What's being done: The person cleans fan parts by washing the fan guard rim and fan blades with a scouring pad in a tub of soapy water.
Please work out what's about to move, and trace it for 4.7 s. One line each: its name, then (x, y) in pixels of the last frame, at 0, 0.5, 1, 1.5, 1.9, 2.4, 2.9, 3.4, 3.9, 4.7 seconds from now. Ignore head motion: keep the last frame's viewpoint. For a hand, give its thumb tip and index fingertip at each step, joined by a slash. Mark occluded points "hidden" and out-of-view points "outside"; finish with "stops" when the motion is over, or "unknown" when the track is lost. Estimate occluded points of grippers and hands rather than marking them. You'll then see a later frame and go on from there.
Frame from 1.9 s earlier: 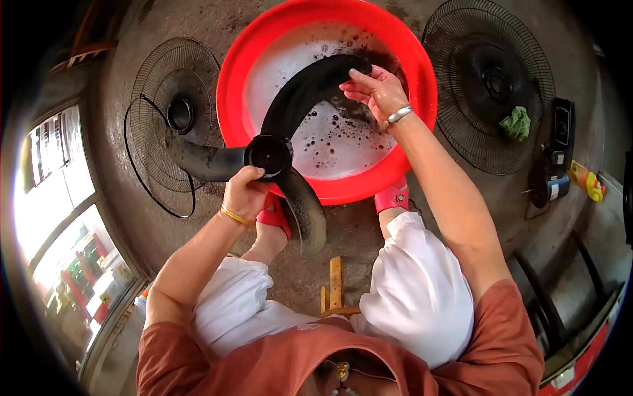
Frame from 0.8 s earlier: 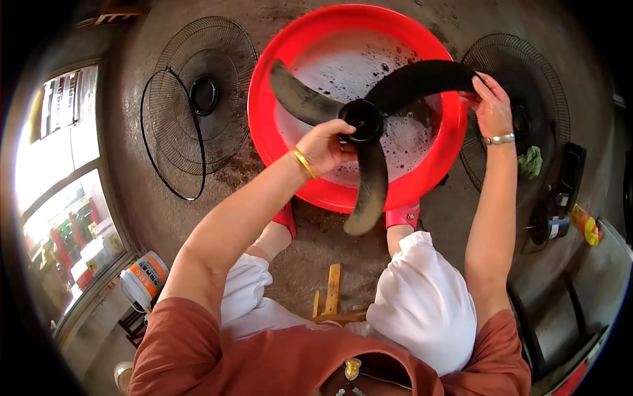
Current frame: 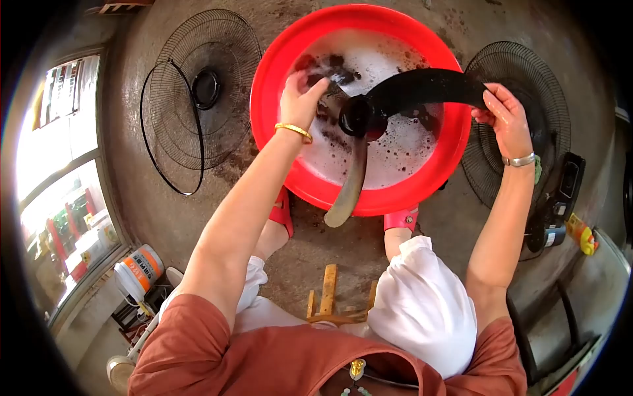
black three-blade fan propeller: (360, 116) (341, 130) (361, 142) (378, 142) (393, 149) (390, 148) (394, 147) (371, 138) (374, 131) (388, 142)
steel wool scouring pad: hidden hidden (397, 125) (387, 66) (400, 47) (402, 43) (451, 25) (402, 75) (407, 35) (387, 69)
left hand: (334, 81)/(322, 75) (376, 58)/(379, 51) (390, 60)/(391, 56) (389, 88)/(401, 60) (389, 98)/(403, 59) (391, 97)/(404, 61) (395, 96)/(414, 57) (364, 47)/(383, 50) (342, 32)/(386, 43) (364, 44)/(386, 56)
right hand: (486, 92)/(478, 89) (390, 105)/(394, 92) (406, 134)/(407, 120) (386, 68)/(395, 54) (396, 46)/(400, 34) (397, 42)/(402, 33) (438, 23)/(439, 18) (404, 87)/(403, 71) (396, 40)/(406, 28) (387, 70)/(385, 57)

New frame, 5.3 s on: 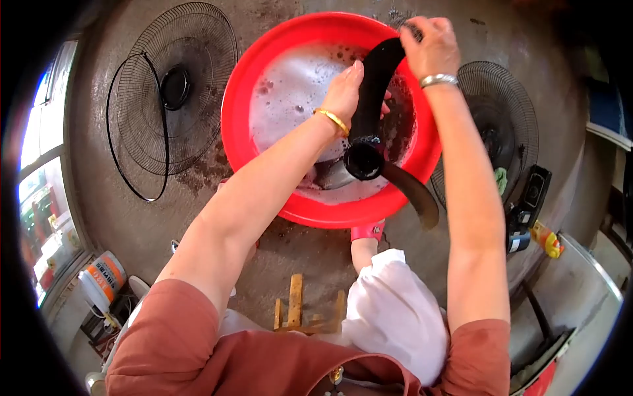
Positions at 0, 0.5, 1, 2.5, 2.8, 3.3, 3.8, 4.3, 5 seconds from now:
black three-blade fan propeller: (364, 159) (337, 108) (342, 108) (308, 106) (305, 105) (300, 119) (301, 125) (311, 140) (310, 146)
steel wool scouring pad: (413, 33) (443, 79) (388, 115) (392, 107) (334, 132) (387, 114) (356, 93) (340, 116) (351, 86)
left hand: (356, 59)/(378, 75) (274, 45)/(304, 47) (360, 72)/(358, 52) (336, 95)/(321, 100) (336, 90)/(319, 95) (326, 105)/(317, 105) (329, 65)/(331, 91) (333, 73)/(338, 96) (327, 81)/(339, 116)
right hand: (403, 33)/(410, 27) (431, 76)/(439, 71) (376, 135)/(378, 125) (381, 133)/(385, 115) (333, 141)/(333, 129) (381, 126)/(387, 112) (352, 101)/(357, 87) (337, 119)/(342, 105) (347, 89)/(349, 80)

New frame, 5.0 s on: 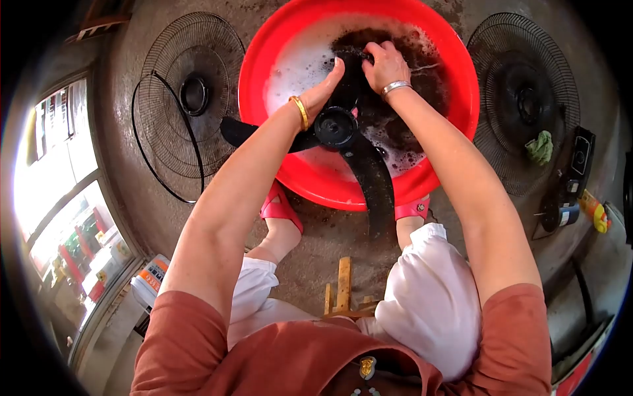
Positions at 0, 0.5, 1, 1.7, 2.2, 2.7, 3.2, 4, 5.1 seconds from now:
black three-blade fan propeller: (335, 128) (337, 123) (341, 130) (344, 153) (341, 164) (341, 176) (330, 160) (325, 160) (346, 176)
steel wool scouring pad: (368, 58) (364, 94) (366, 61) (376, 71) (376, 42) (391, 34) (375, 65) (384, 76) (367, 51)
left hand: (338, 58)/(361, 92) (324, 46)/(360, 79) (321, 52)/(366, 84) (364, 126)/(367, 108) (365, 128)/(365, 97) (356, 136)/(352, 108) (340, 125)/(340, 108) (338, 73)/(349, 70) (341, 50)/(363, 70)
right hand: (364, 62)/(364, 52) (360, 104)/(350, 96) (363, 67)/(362, 57) (370, 84)/(370, 74) (368, 50)/(373, 42) (388, 42)/(394, 35) (366, 76)/(373, 63) (384, 86)/(385, 72) (366, 43)/(376, 38)

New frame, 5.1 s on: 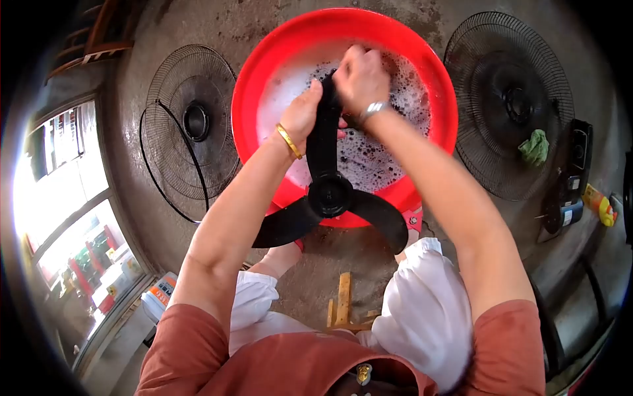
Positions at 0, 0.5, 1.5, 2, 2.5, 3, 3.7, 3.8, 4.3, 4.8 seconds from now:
black three-blade fan propeller: (329, 195) (320, 198) (321, 205) (312, 195) (309, 201) (297, 199) (303, 182) (311, 182) (301, 182) (291, 155)
steel wool scouring pad: (341, 75) (369, 71) (342, 65) (366, 94) (349, 69) (379, 70) (310, 118) (315, 115) (344, 85) (402, 87)
left hand: (315, 78)/(339, 94) (307, 86)/(333, 97) (307, 83)/(335, 98) (288, 87)/(322, 96) (314, 80)/(342, 108) (295, 77)/(328, 97) (307, 75)/(329, 87) (308, 77)/(329, 86) (310, 83)/(330, 96) (245, 77)/(268, 83)
right hand: (339, 68)/(349, 62) (368, 74)/(372, 64) (337, 63)/(342, 58) (363, 102)/(363, 87) (337, 70)/(344, 64) (377, 75)/(382, 64) (306, 123)/(306, 113) (309, 125)/(307, 115) (335, 90)/(339, 81) (385, 84)/(390, 81)

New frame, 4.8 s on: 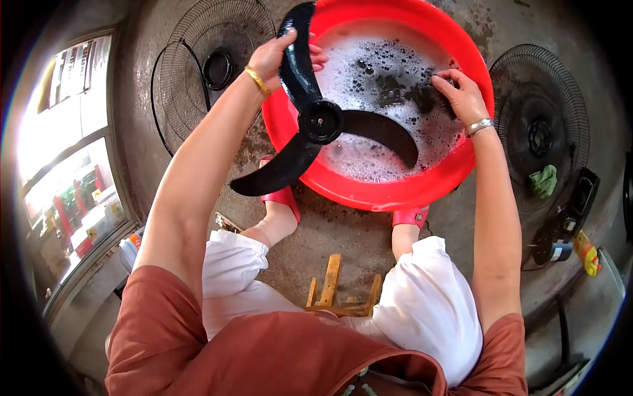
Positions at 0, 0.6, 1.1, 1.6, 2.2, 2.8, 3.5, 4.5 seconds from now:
black three-blade fan propeller: (320, 122) (334, 123) (332, 131) (330, 133) (330, 136) (317, 146) (326, 144) (338, 137)
steel wool scouring pad: (447, 87) (387, 102) (383, 105) (373, 110) (344, 135) (386, 108) (359, 111) (383, 122)
left hand: (294, 31)/(315, 43) (275, 88)/(278, 74) (307, 126)/(307, 114) (307, 121)/(308, 118) (306, 119)/(316, 121) (345, 129)/(335, 117) (335, 145)/(342, 135) (343, 136)/(353, 122)
right hand: (432, 79)/(435, 78) (382, 110)/(391, 103) (376, 112)/(387, 105) (364, 115)/(373, 108) (338, 129)/(337, 125) (380, 116)/(385, 104) (357, 118)/(355, 112) (374, 127)/(375, 121)

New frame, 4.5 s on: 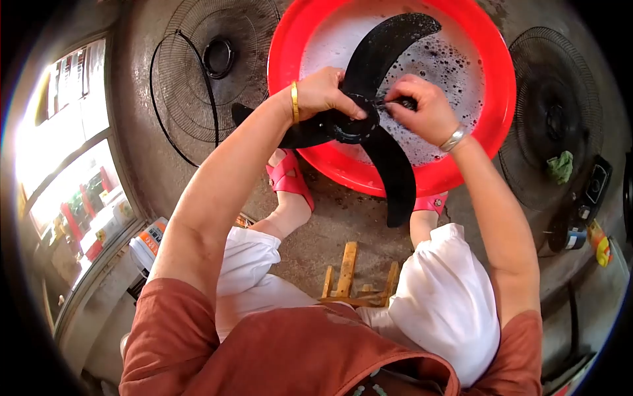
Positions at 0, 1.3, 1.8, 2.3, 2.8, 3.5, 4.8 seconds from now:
black three-blade fan propeller: (354, 120) (358, 123) (361, 125) (360, 121) (357, 129) (343, 115) (359, 153)
steel wool scouring pad: (403, 103) (362, 91) (364, 91) (438, 87) (378, 97) (402, 95) (400, 44)
left hand: (360, 119)/(369, 103) (369, 122)/(374, 94) (370, 122)/(375, 94) (369, 119)/(375, 88) (358, 69)/(374, 86) (342, 63)/(353, 77) (378, 126)/(389, 90)
right hand: (393, 108)/(394, 101) (363, 97)/(364, 87) (361, 95)/(363, 83) (434, 105)/(432, 98) (370, 104)/(372, 96) (397, 107)/(398, 93) (392, 47)/(394, 42)

